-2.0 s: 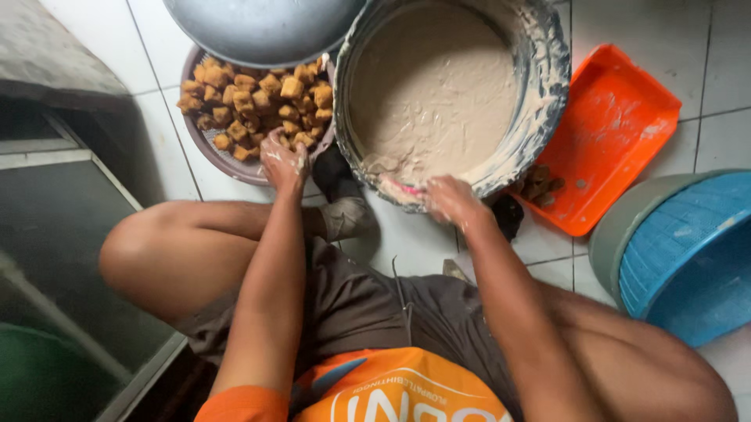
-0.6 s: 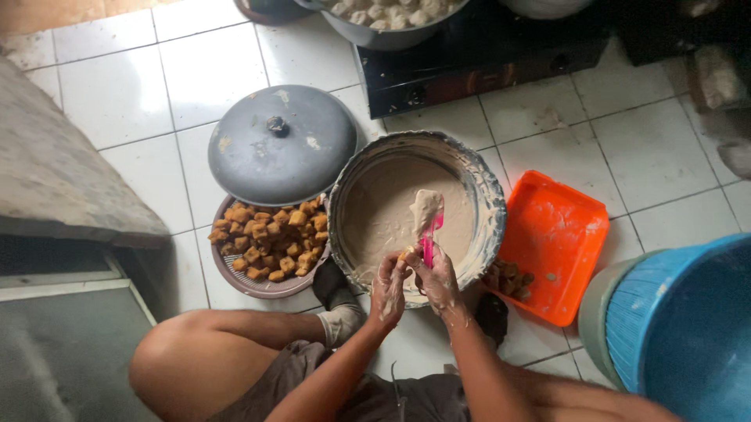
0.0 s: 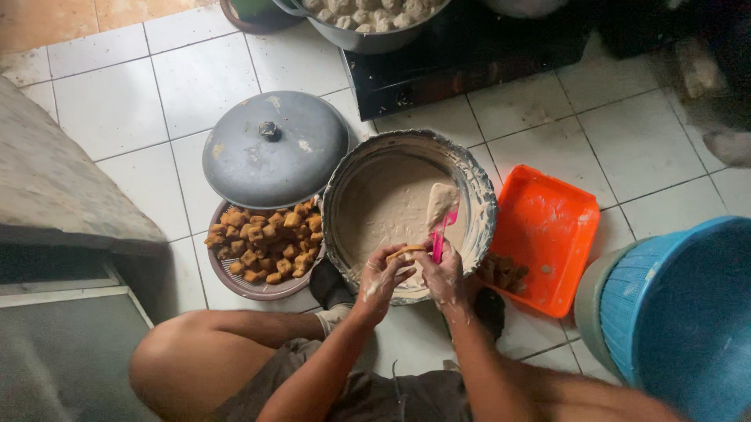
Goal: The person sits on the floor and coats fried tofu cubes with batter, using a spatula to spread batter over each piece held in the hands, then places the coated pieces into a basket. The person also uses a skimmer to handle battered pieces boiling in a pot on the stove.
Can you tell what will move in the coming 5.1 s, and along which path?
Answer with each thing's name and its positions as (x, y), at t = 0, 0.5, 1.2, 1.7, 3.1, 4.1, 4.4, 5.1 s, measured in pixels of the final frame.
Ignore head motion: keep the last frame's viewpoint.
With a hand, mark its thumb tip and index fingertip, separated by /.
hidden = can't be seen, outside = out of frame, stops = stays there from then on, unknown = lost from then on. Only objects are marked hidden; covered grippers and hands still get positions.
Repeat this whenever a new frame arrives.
pink spatula: (440, 223) (439, 226) (462, 227) (446, 226) (436, 258) (541, 267) (531, 210) (396, 300)
fried tofu cube: (408, 250) (404, 218) (407, 204) (407, 215) (421, 271) hidden hidden hidden
left hand: (402, 255)/(405, 247) (397, 220)/(395, 221) (391, 219)/(404, 199) (409, 239)/(398, 201) (421, 284)/(410, 233) (329, 261)/(318, 238) (283, 256)/(263, 244) (300, 257)/(281, 252)
right hand: (417, 253)/(423, 246) (448, 238)/(426, 251) (466, 238)/(464, 240) (451, 241)/(456, 238) (419, 286)/(431, 261) (524, 269)/(522, 281) (517, 239)/(516, 247) (419, 315)/(411, 307)

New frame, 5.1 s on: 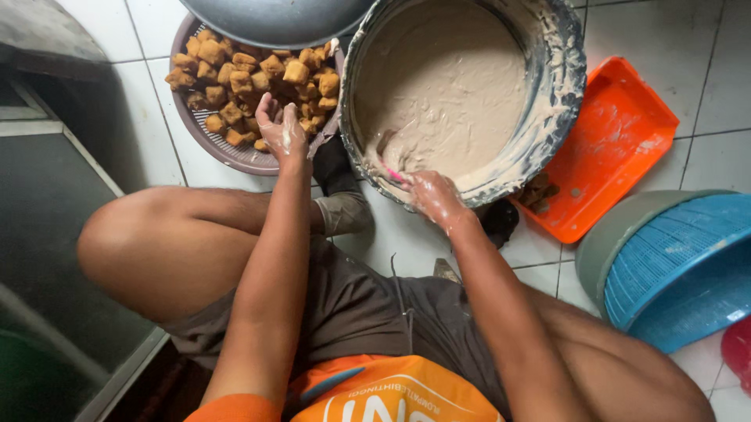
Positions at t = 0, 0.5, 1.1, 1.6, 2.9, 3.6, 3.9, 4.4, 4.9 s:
pink spatula: (391, 171) (428, 139) (460, 128) (479, 110) (486, 102) (449, 110) (462, 99) (455, 83) (470, 66)
fried tofu cube: hidden hidden (294, 85) (445, 132) (444, 135) (418, 95) (439, 84) (406, 36) (398, 25)
left hand: (290, 103)/(266, 92) (279, 116)/(259, 95) (299, 87)/(291, 83) (435, 158)/(431, 138) (435, 122)/(435, 137) (418, 100)/(417, 96) (420, 98)/(431, 75) (418, 63)/(408, 13) (402, 46)/outside
right hand: (411, 190)/(404, 180) (441, 168)/(435, 164) (452, 151)/(448, 155) (443, 141)/(450, 132) (459, 138)/(461, 128) (463, 129)/(434, 135) (471, 123)/(464, 119) (464, 113)/(471, 100) (475, 101)/(479, 94)

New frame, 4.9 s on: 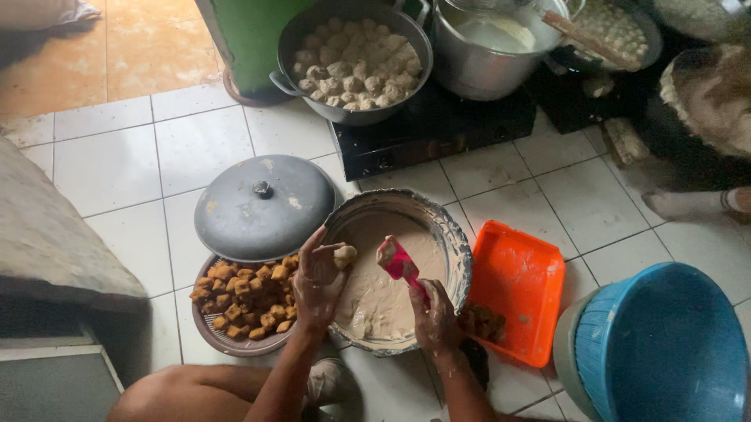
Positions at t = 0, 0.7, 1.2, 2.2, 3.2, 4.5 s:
pink spatula: (402, 266) (396, 278) (401, 276) (525, 307) (392, 363) (410, 290)
fried tofu cube: (344, 254) (357, 250) (367, 262) hidden hidden hidden
left hand: (350, 265)/(322, 230) (357, 255)/(348, 213) (378, 276)/(331, 219) (290, 294)/(275, 277) (297, 342)/(289, 337) (386, 320)/(385, 305)
right hand: (413, 288)/(416, 282) (407, 298)/(411, 290) (415, 291)/(400, 301) (498, 307)/(497, 308) (411, 369)/(421, 371) (389, 319)/(397, 315)

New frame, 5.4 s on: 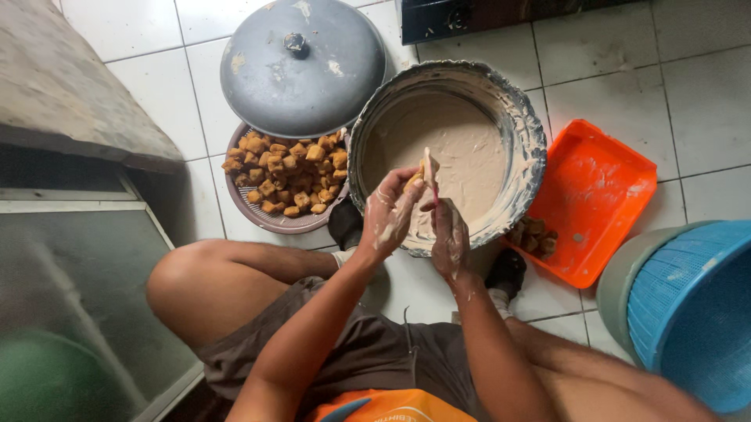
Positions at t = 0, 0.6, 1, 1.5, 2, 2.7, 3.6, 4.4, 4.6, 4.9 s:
pink spatula: (432, 183) (455, 182) (436, 181) (445, 175) (429, 191) (443, 195) (600, 234) (412, 240) (412, 225) (427, 199)
fried tofu cube: (418, 176) (420, 177) (410, 170) (401, 168) (397, 172) (425, 217) hidden hidden hidden hidden
left hand: (417, 185)/(420, 175) (418, 193)/(416, 162) (410, 181)/(408, 161) (402, 176)/(397, 155) (406, 179)/(401, 154) (423, 225)/(422, 179) (313, 186)/(298, 176) (338, 202)/(326, 192) (333, 201)/(326, 202) (315, 194)/(314, 202)
right hand: (444, 203)/(424, 212) (460, 198)/(463, 198) (449, 198)/(431, 209) (462, 195)/(444, 206) (443, 208)/(446, 204) (420, 230)/(431, 212) (576, 223)/(571, 227) (427, 243)/(433, 240) (428, 236)/(425, 236) (432, 217)/(431, 216)

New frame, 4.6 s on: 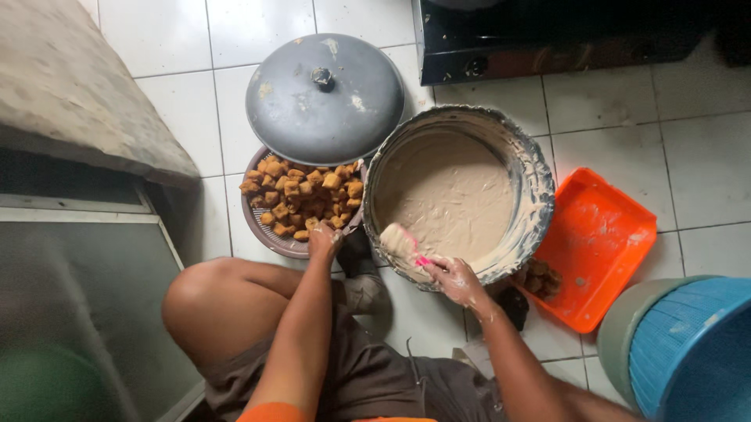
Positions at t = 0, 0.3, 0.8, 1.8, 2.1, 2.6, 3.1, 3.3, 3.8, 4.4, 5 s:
pink spatula: (414, 254) (431, 230) (458, 203) (480, 196) (485, 198) (457, 200) (472, 206) (468, 198) (458, 189) (453, 224) (578, 272)
fried tofu cube: hidden (313, 220) (434, 222) (442, 219) (451, 215) (447, 188) (438, 188) (415, 179) (408, 182) (436, 240) hidden
left hand: (337, 225)/(330, 224) (321, 216)/(318, 223) (424, 223)/(429, 211) (432, 216)/(437, 214) (436, 213)/(442, 219) (437, 193)/(447, 186) (436, 209)/(435, 179) (424, 195)/(418, 170) (411, 189)/(413, 169) (437, 253)/(436, 195) (346, 202)/(337, 185)
right hand: (430, 266)/(426, 266) (435, 248)/(434, 247) (443, 219)/(440, 220) (452, 220)/(455, 216) (459, 217)/(459, 221) (467, 218)/(453, 219) (480, 222)/(486, 218) (479, 218)/(484, 212) (465, 213)/(459, 210) (433, 251)/(446, 233) (555, 265)/(549, 273)

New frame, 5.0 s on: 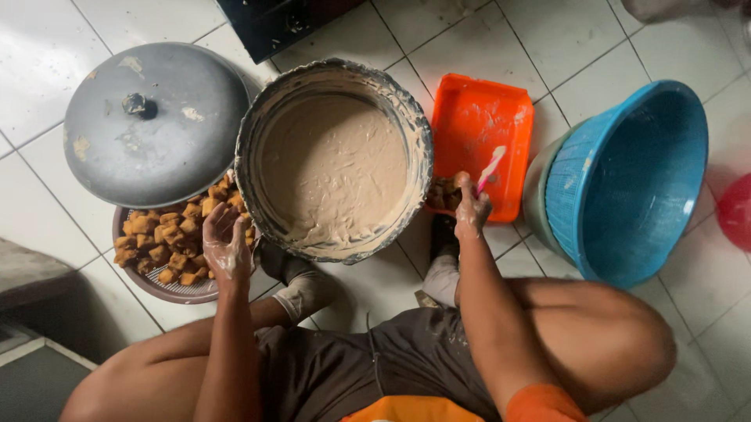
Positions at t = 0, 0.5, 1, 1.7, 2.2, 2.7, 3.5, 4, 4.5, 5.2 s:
pink spatula: (487, 172) (378, 171) (357, 246) (346, 182) (360, 174) (328, 184) (336, 178) (226, 84) (262, 139) (299, 194)
fried tofu cube: hidden hidden hidden (316, 204) (346, 214) (305, 179) (293, 179) (230, 210) (280, 240) (260, 191)
left hand: (240, 218)/(223, 205) (236, 240)/(212, 234) (251, 242)/(230, 236) (311, 210)/(308, 198) (339, 216)/(344, 216) (300, 188)/(299, 177) (306, 189)/(290, 164) (249, 218)/(228, 194) (280, 240)/(279, 226) (263, 200)/(252, 184)
right hand: (466, 175)/(466, 185) (385, 183)/(382, 187) (378, 240)/(385, 238) (338, 223)/(343, 211) (347, 203)/(350, 200) (341, 195)/(327, 208) (341, 193)/(349, 178) (259, 92)/(267, 73) unknown

